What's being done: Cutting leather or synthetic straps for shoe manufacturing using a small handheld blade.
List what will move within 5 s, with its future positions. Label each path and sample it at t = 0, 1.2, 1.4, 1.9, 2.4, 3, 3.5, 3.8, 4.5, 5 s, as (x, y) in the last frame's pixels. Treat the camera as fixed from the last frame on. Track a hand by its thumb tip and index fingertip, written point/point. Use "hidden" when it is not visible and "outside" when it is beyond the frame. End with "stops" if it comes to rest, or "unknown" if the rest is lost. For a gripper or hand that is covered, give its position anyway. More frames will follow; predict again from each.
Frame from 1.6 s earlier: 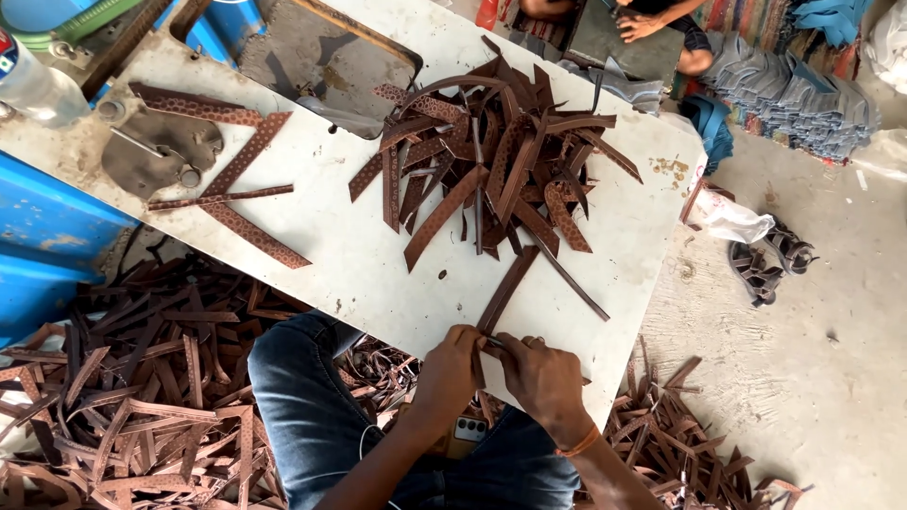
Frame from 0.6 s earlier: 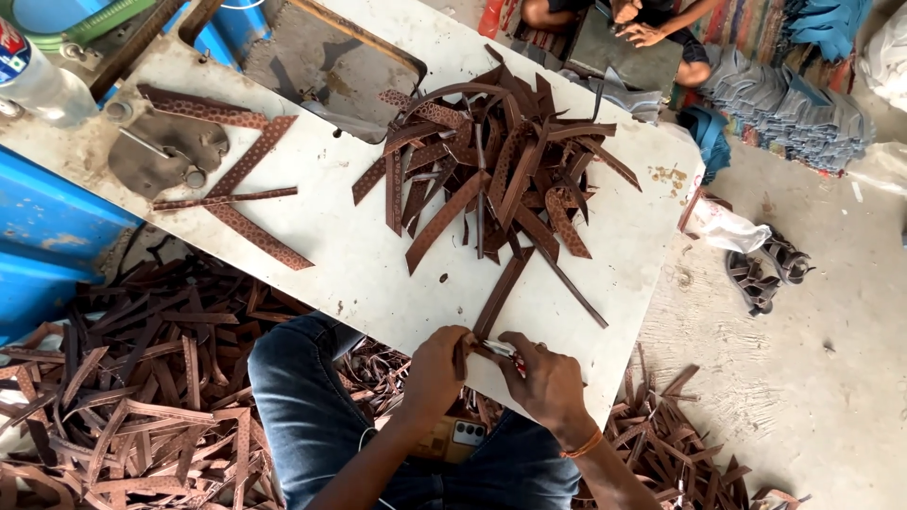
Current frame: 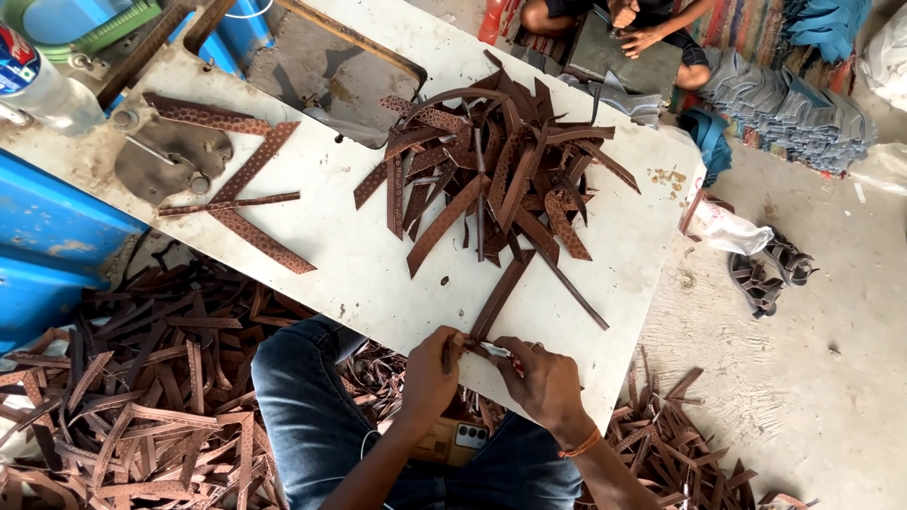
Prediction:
red-handled thread snips: (505, 356) (493, 350) (491, 351) (490, 346) (507, 358) (437, 378) (542, 241) (533, 287) (509, 333) (482, 359)
brown V-shaped strap: (499, 300) (501, 300) (502, 301) (501, 298) (482, 290) (457, 307) hidden hidden hidden hidden
thin brown strip: (448, 354) (452, 359) (460, 365) (428, 347) (396, 329) hidden hidden hidden hidden hidden
brown V-shaped strap: (446, 218) (446, 218) (446, 218) (446, 218) (446, 218) (446, 218) (446, 218) (470, 217) (460, 293) (461, 291)
thin brown strip: hidden hidden hidden hidden hidden hidden hidden hidden (473, 326) (446, 353)
left hand: (461, 337)/(460, 339) (460, 351)/(459, 342) (464, 356)/(462, 345) (457, 349)/(461, 343) (371, 330)/(392, 332) (408, 369)/(417, 365) (432, 376)/(437, 383) (417, 348)/(433, 354) (453, 344)/(454, 332) (454, 355)/(451, 337)
right hand: (498, 358)/(500, 342) (492, 356)/(494, 341) (487, 354)/(486, 339) (492, 352)/(493, 337) (494, 359)/(505, 337) (429, 399)/(431, 370) (534, 238)/(548, 219) (520, 285)/(530, 274) (508, 341)/(500, 307) (461, 356)/(464, 351)

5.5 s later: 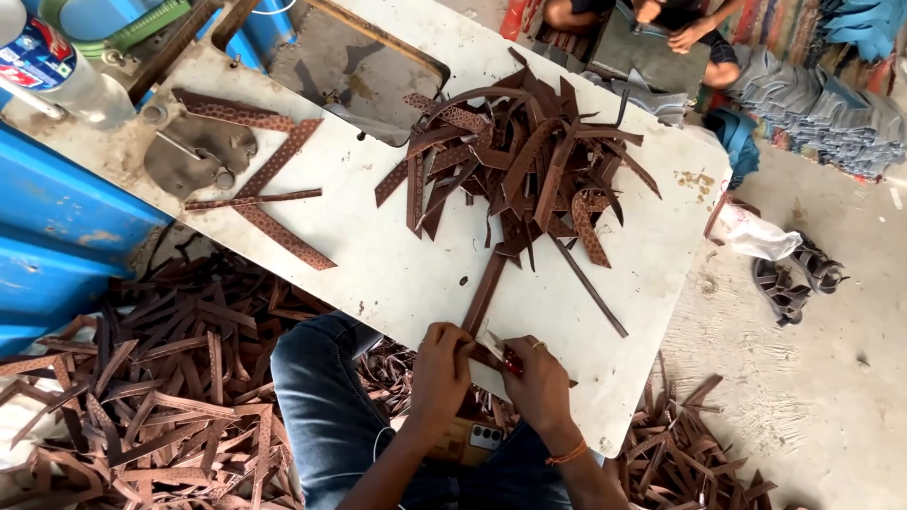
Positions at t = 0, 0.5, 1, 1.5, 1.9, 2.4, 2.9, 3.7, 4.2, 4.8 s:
red-handled thread snips: (507, 356) (517, 364) (492, 352) (487, 351) (489, 349) (491, 350) (486, 348) (491, 355) (495, 351) (487, 352)
right hand: (504, 363)/(508, 346) (498, 354)/(502, 335) (495, 356)/(490, 340) (493, 354)/(492, 337) (493, 353)/(492, 341) (496, 353)/(495, 340) (494, 353)/(492, 342) (495, 358)/(495, 344) (496, 359)/(491, 339) (495, 360)/(495, 346)

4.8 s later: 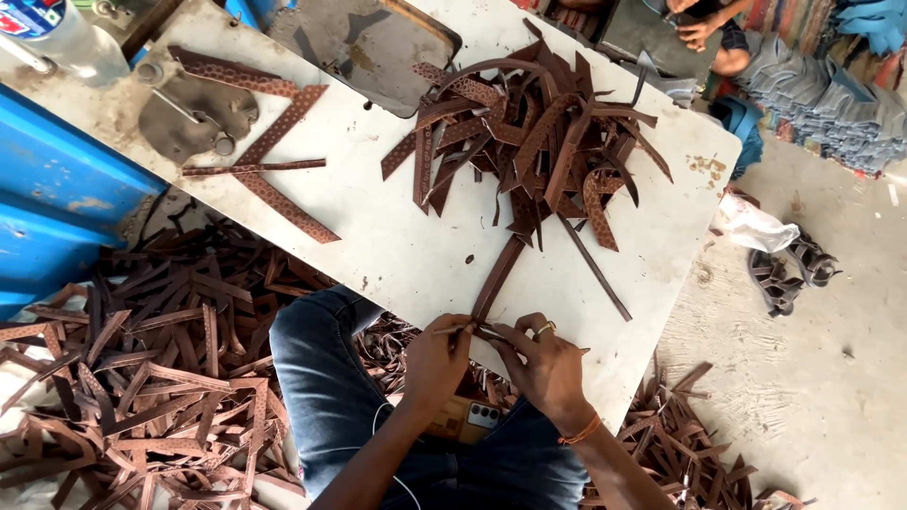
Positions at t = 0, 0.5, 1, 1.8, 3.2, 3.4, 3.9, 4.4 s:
brown V-shaped strap: (495, 282) (496, 280) (498, 281) (487, 276) (495, 280) (496, 282) (487, 260) (496, 276)
thin brown strip: (448, 330) (464, 333) (447, 329) (425, 314) (425, 321) (426, 320) (431, 310) (436, 300)
left hand: (469, 328)/(470, 320) (466, 328)/(466, 316) (469, 330)/(470, 320) (452, 321)/(455, 312) (458, 325)/(460, 317) (459, 326)/(461, 317) (423, 315)/(430, 301) (443, 308)/(434, 310)

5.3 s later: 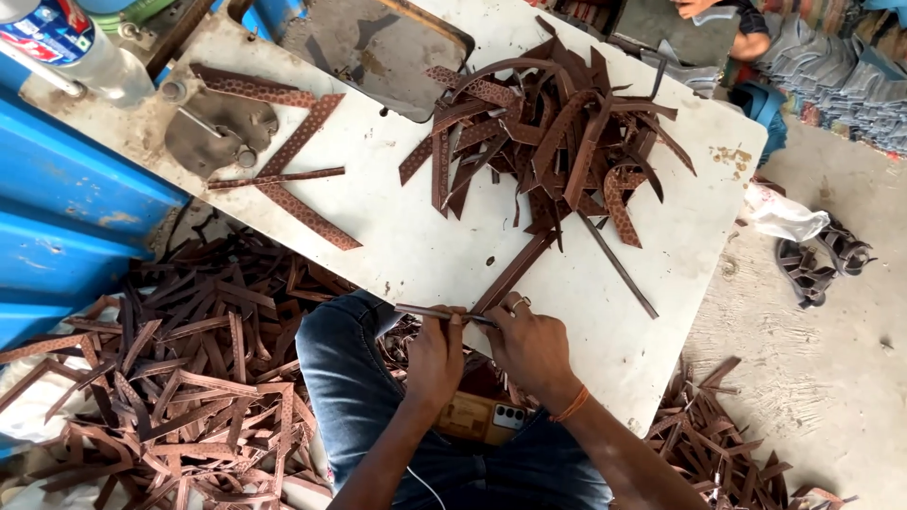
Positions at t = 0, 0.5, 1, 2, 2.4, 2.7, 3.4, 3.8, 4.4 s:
red-handled thread snips: (486, 322) (520, 350) (600, 231) (569, 412) (544, 370) (546, 350) (526, 340) (532, 339) (508, 334)
brown V-shaped strap: (509, 278) (531, 296) hidden hidden hidden hidden hidden hidden hidden
thin brown strip: (431, 312) (365, 321) hidden hidden hidden hidden hidden hidden hidden
brown V-shaped strap: (618, 211) (618, 211) (616, 195) (534, 293) (518, 282) (508, 270) (507, 277) (526, 285) (522, 281)
thin brown strip: hidden hidden hidden hidden (512, 330) (502, 321) (447, 325) (456, 326) (471, 328)
left hand: (454, 318)/(452, 311) (375, 333)/(374, 322) (427, 351)/(434, 347) (527, 315)/(530, 307) (495, 303)/(492, 297) (489, 304)/(488, 297) (493, 337)/(484, 320) (492, 327)/(489, 319) (484, 319)/(484, 316)
right hand: (487, 327)/(493, 316) (511, 355)/(517, 336) (580, 224)/(593, 221) (554, 393)/(554, 380) (527, 364)/(543, 339) (530, 352)/(546, 333) (517, 343)/(529, 333) (512, 335)/(521, 319) (512, 342)/(511, 324)

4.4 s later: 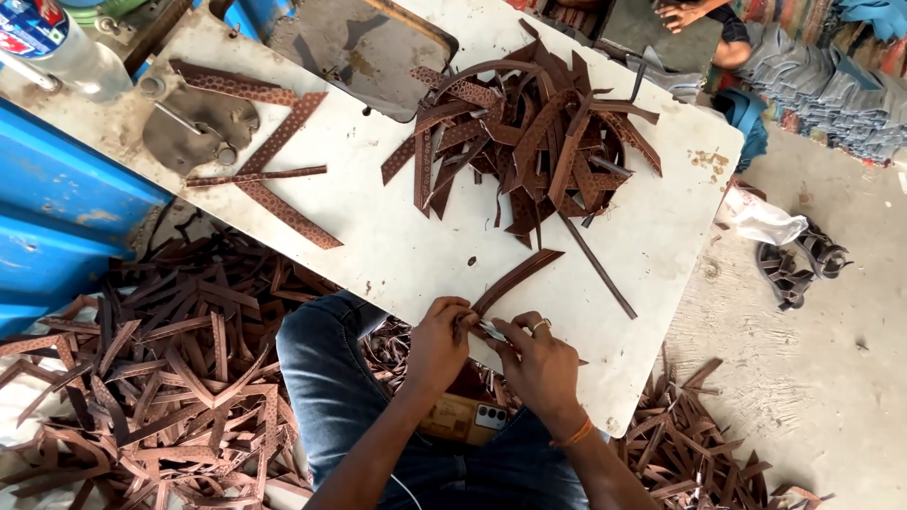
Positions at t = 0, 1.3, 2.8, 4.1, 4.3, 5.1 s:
left hand: (471, 318)/(471, 315) (469, 316)/(465, 317) (466, 316)/(460, 314) (451, 314)/(450, 311) stops

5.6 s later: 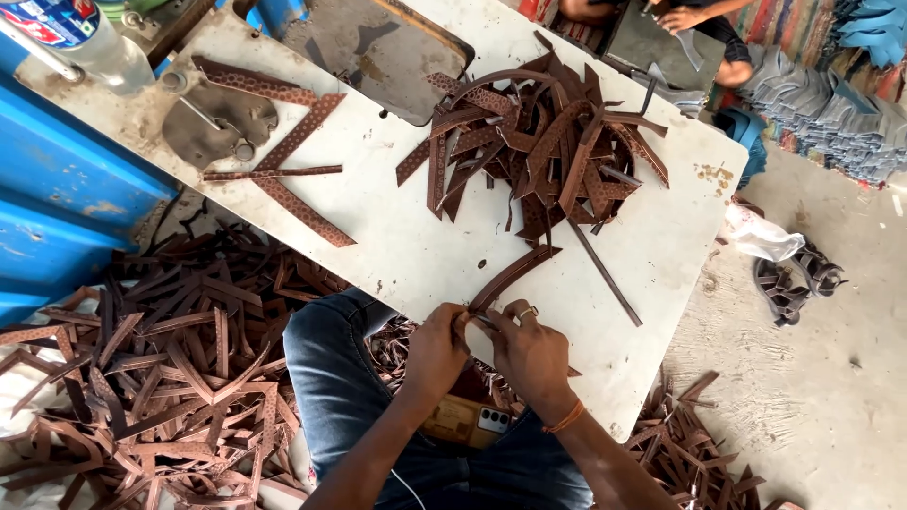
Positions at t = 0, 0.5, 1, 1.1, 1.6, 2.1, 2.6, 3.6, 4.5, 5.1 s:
red-handled thread snips: (486, 323) (490, 325) (490, 323) (488, 323) (488, 322) (488, 326) (489, 323) (546, 349) (586, 251) (582, 356)
brown V-shaped strap: (506, 276) (504, 276) (504, 273) (504, 273) (505, 271) (505, 275) (505, 273) (544, 302) hidden hidden
thin brown strip: (458, 331) (450, 323) (448, 323) (448, 324) (449, 324) (441, 319) (440, 319) hidden hidden hidden
brown V-shaped strap: (580, 166) (580, 166) (580, 166) (580, 166) (580, 166) (580, 166) (580, 166) (580, 166) (576, 211) (499, 277)
left hand: (465, 317)/(459, 314) (460, 312)/(456, 313) (458, 309)/(455, 311) (458, 310)/(455, 311) (459, 310)/(457, 312) (454, 308)/(457, 307) (454, 310)/(456, 309) (376, 355)/(385, 355) (451, 351)/(457, 353) (488, 294)/(499, 297)
right hand: (496, 329)/(490, 315) (493, 331)/(495, 319) (494, 328)/(494, 318) (494, 327)/(495, 316) (495, 328)/(493, 314) (492, 331)/(496, 318) (493, 330)/(496, 315) (516, 354)/(522, 336) (560, 247)/(564, 236) (562, 344)/(558, 328)

